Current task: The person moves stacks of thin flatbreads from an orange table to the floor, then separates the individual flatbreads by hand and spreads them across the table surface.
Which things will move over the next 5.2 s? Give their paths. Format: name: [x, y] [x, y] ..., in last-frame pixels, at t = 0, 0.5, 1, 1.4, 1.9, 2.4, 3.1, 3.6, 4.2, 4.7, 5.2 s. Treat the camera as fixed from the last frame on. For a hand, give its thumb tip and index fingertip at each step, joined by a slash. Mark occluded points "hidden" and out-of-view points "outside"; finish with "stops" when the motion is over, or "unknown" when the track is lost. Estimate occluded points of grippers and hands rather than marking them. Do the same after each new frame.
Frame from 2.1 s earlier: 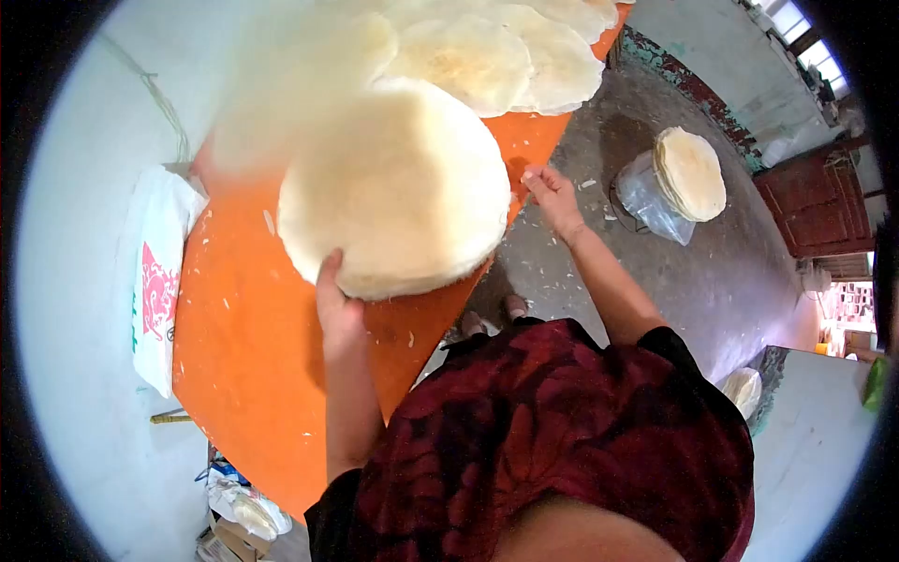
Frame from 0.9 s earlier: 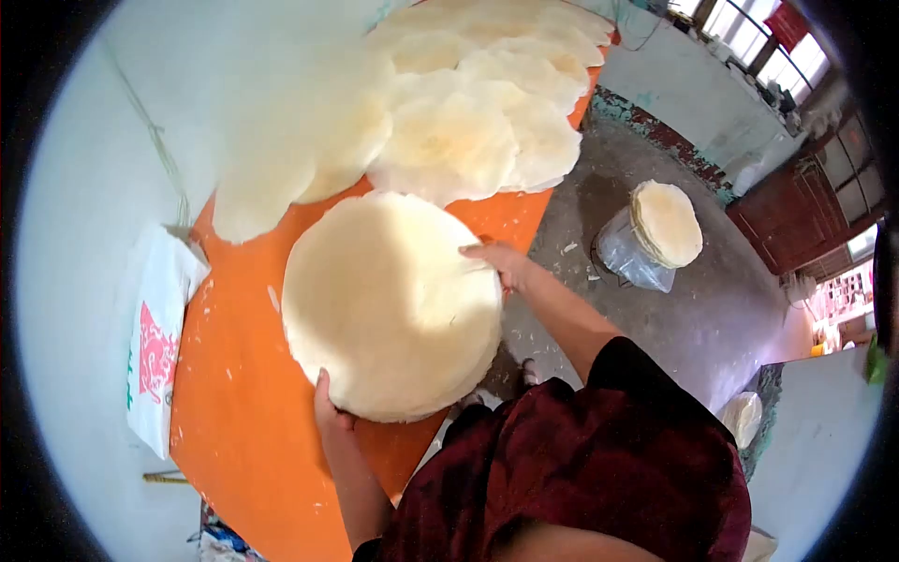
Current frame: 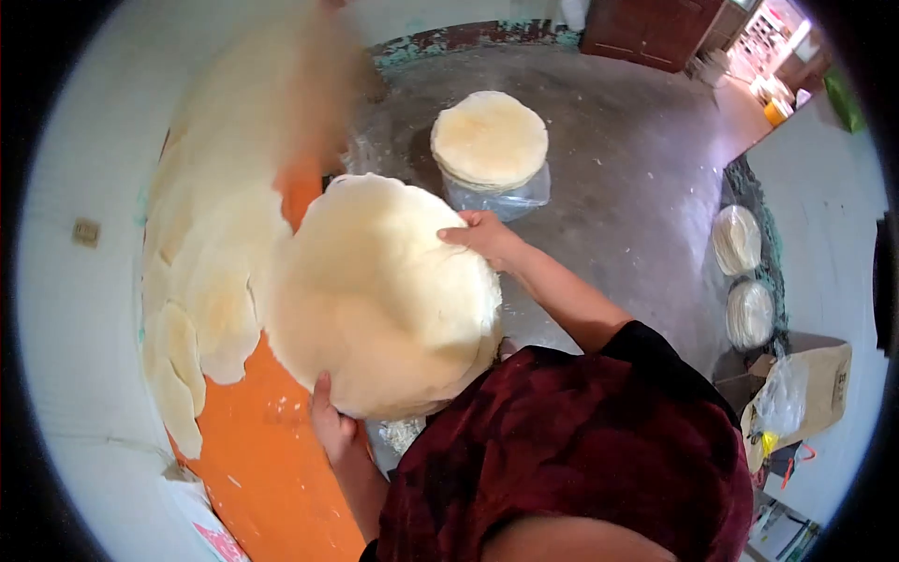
thick stack of flatbreads: [385, 295] [470, 164] [487, 100] [488, 133] [495, 130] [493, 136] [486, 127] stops
left hand: [322, 374]/[331, 357] [407, 185]/[413, 191] [433, 108]/[434, 114] [437, 149]/[440, 155] [444, 146]/[445, 153] [445, 147]/[445, 155] [446, 121]/[436, 118] [470, 118]/[464, 105] [455, 170]/[449, 170] [441, 271]/[449, 284] [387, 369]/[397, 369]
right hand: [440, 238]/[440, 231] [529, 144]/[529, 148] [527, 83]/[530, 88] [530, 118]/[535, 126] [531, 111]/[535, 116] [527, 117]/[533, 121] [520, 124]/[530, 108] [514, 138]/[527, 121] [522, 126]/[529, 114] [485, 231]/[480, 227] [276, 267]/[264, 268]

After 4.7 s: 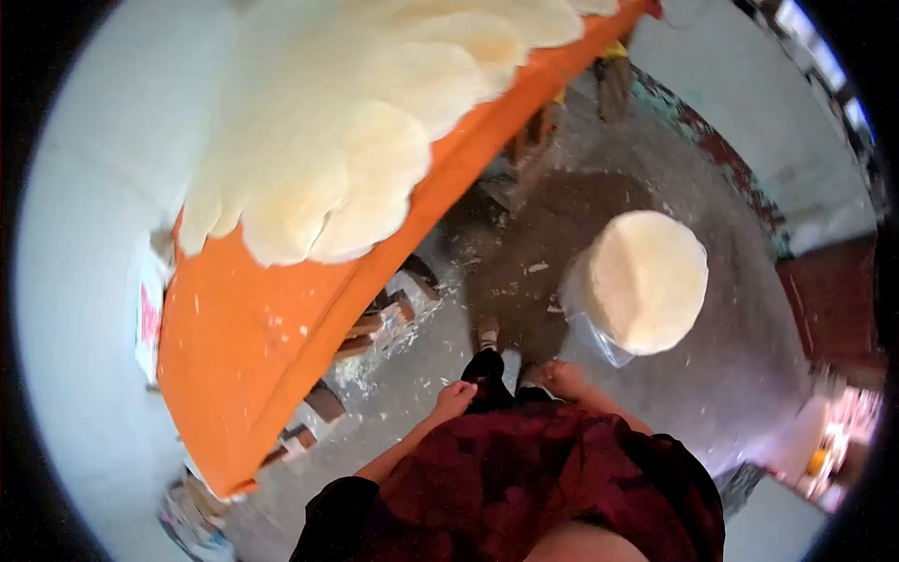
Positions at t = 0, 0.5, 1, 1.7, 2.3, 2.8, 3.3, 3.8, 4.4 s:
thin flatbread with browned center: [298, 204] [298, 204] [283, 204] [217, 316] [226, 359] stops
thin round flatbread: hidden hidden [209, 200] [209, 200] [209, 200] [213, 211] [220, 311] [210, 307] [206, 334]
thin round flatbread: hidden hidden hidden hidden hidden hidden [244, 284] [235, 254] [188, 199]
left hand: [476, 384]/[473, 391] [367, 400]/[374, 403] [257, 316]/[280, 313] [180, 364]/[186, 356] [214, 355]/[202, 363] [214, 355]/[203, 363] [187, 352]/[194, 344] [172, 337]/[180, 336] [203, 384]/[207, 380]
right hand: [541, 385]/[542, 373] [350, 263]/[340, 251] [302, 234]/[302, 235] [244, 299]/[242, 284] [204, 240]/[194, 234] [181, 230]/[188, 226] [208, 347]/[211, 347] [189, 271]/[193, 270] [134, 226]/[132, 224]

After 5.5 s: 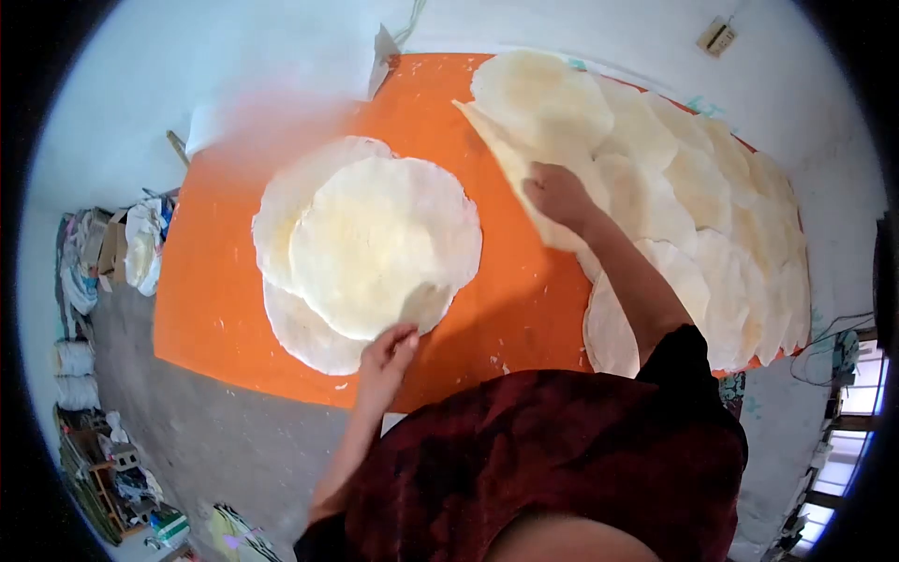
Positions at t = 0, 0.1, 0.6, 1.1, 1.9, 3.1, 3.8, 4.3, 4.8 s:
thin round flatbread: [534, 176] [506, 226] [469, 301] [467, 302] [342, 264] [314, 297] [314, 297] hidden hidden
thin round flatbread: hidden hidden hidden [512, 285] [580, 231] [379, 86] [380, 209] stops
thin round flatbread: [639, 309] [639, 309] [639, 309] [639, 309] [639, 309] [639, 309] [639, 309] [658, 328] [667, 335]
left hand: [414, 339]/[412, 327] [423, 299]/[415, 280] [436, 336]/[438, 302] [436, 328]/[441, 310] [270, 325]/[277, 320] [367, 325]/[389, 323] [457, 382]/[477, 389] [591, 345]/[592, 350] [622, 332]/[622, 329]
right hand: [531, 185]/[536, 185] [478, 231]/[484, 233] [427, 312]/[429, 310] [439, 318]/[443, 308] [654, 214]/[649, 220] [320, 187]/[320, 175] [577, 366]/[601, 329] [627, 383]/[631, 371] [641, 368]/[652, 341]

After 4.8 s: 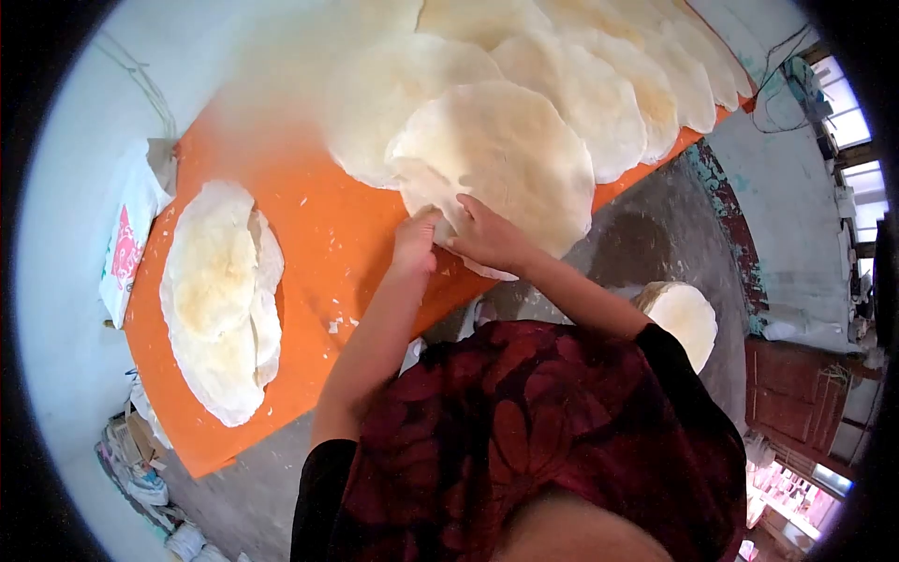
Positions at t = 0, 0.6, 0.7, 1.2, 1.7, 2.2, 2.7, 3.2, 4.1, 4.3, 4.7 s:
thin round flatbread: [492, 176] [170, 231] [146, 250] [169, 335] [169, 353] hidden hidden hidden hidden hidden hidden
thin round flatbread: [513, 180] [507, 120] [486, 132] [291, 119] [230, 308] stops
thin round flatbread: [393, 98] [393, 98] [393, 98] [393, 98] [393, 98] [406, 111] [398, 111] [408, 164] [359, 227] [345, 242] [347, 240]
left hand: [434, 210]/[439, 205] [134, 209]/[150, 186] [107, 271]/[117, 249] [202, 367]/[209, 359] [259, 410]/[269, 405] [319, 355]/[326, 349] [332, 284]/[357, 278] [362, 205]/[361, 194] [298, 266]/[299, 242] [281, 281]/[284, 258] [263, 260]/[278, 251]
right hand: [457, 237]/[465, 196] [597, 109]/[590, 100] [577, 109]/[571, 97] [196, 99]/[186, 77] [272, 353]/[253, 348] [440, 170]/[432, 160] [396, 135]/[386, 126] [487, 202]/[456, 177] [295, 269]/[300, 259] [278, 284]/[282, 279] [298, 242]/[300, 236]

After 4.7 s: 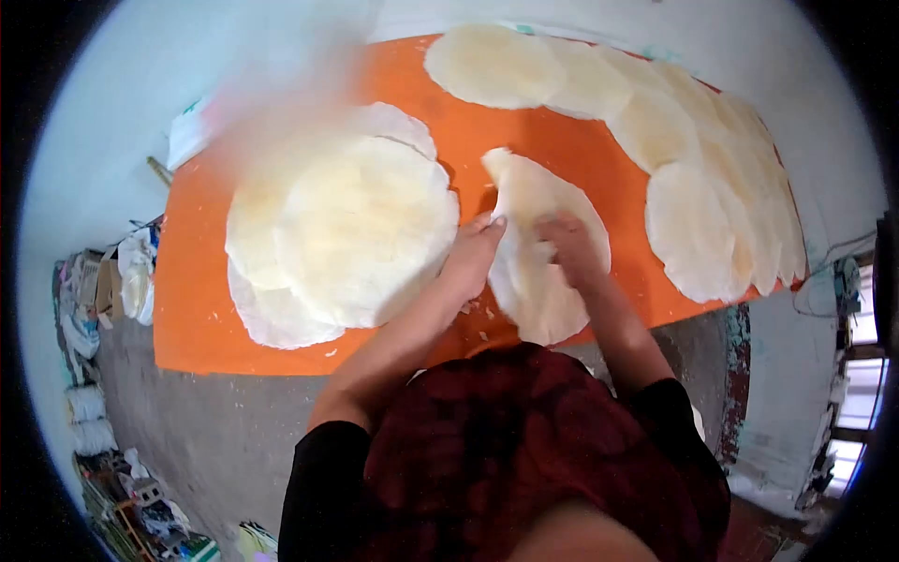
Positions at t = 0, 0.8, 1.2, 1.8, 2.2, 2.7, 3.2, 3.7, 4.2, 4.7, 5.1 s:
thin round flatbread: [534, 246] [339, 175] [364, 158] [364, 158] [364, 158] [364, 158] [364, 158] [364, 158] [364, 158] [364, 158] hidden
thin round flatbread: [562, 246] [611, 194] [306, 83] [294, 254] stops
thin round flatbread: [494, 66] [494, 66] [494, 66] [494, 66] [494, 66] [494, 66] [496, 68] [513, 110] [582, 225] [581, 229] [585, 239]
left hand: [505, 218]/[513, 219] [301, 233]/[304, 227] [273, 282]/[300, 262] [290, 324]/[300, 322] [423, 314]/[435, 322] [446, 308]/[454, 311] [469, 306]/[476, 309] [480, 214]/[505, 222] [535, 202]/[537, 203] [560, 219]/[556, 219] [570, 243]/[573, 234]
right hand: [540, 225]/[534, 220] [666, 143]/[663, 137] [300, 171]/[294, 168] [399, 244]/[392, 233] [549, 128]/[541, 129] [530, 86]/[532, 94] [528, 92]/[531, 86] [580, 126]/[573, 127] [588, 211]/[585, 191] [565, 233]/[556, 220] [570, 226]/[566, 231]

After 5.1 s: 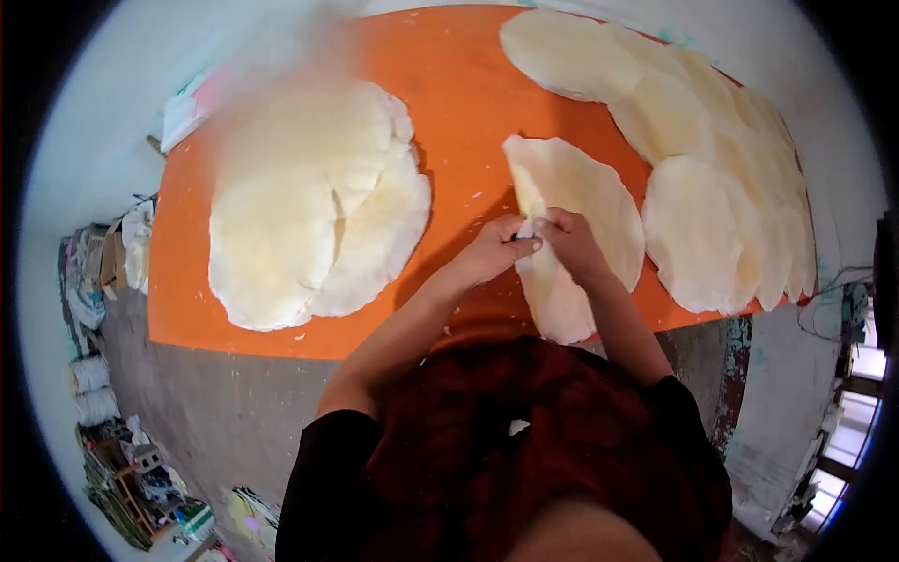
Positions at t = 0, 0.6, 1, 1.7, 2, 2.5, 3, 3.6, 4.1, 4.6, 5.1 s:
thin round flatbread: [565, 236] [333, 182] [334, 215] [323, 245] [323, 245] [323, 245] hidden hidden hidden hidden hidden
thin round flatbread: [590, 232] [552, 180] [561, 157] [317, 148] [319, 148] [319, 148] [319, 148] [319, 148] [319, 148] hidden hidden
thin round flatbread: [565, 55] [565, 55] [565, 55] [565, 55] [565, 55] [576, 49] [548, 121] [526, 194] [533, 167] [279, 164] [261, 192]
thin round flatbread: hidden hidden hidden hidden hidden hidden hidden [558, 192] [612, 158] [617, 162] [569, 102]
left hand: [537, 244]/[543, 234] [255, 215]/[260, 208] [270, 265]/[268, 266] [337, 312]/[331, 305] [412, 296]/[412, 288] [466, 268]/[467, 267] [485, 191]/[488, 184] [484, 231]/[487, 220] [447, 132]/[454, 126] [215, 207]/[223, 200] [241, 257]/[245, 261]
right hand: [540, 224]/[537, 228] [644, 170]/[637, 164] [606, 59]/[599, 47] [318, 218]/[311, 213] [489, 106]/[486, 106] [601, 85]/[598, 90] [563, 182]/[558, 190] [531, 252]/[538, 229] [652, 177]/[642, 173] [708, 156]/[705, 150] [591, 11]/outside

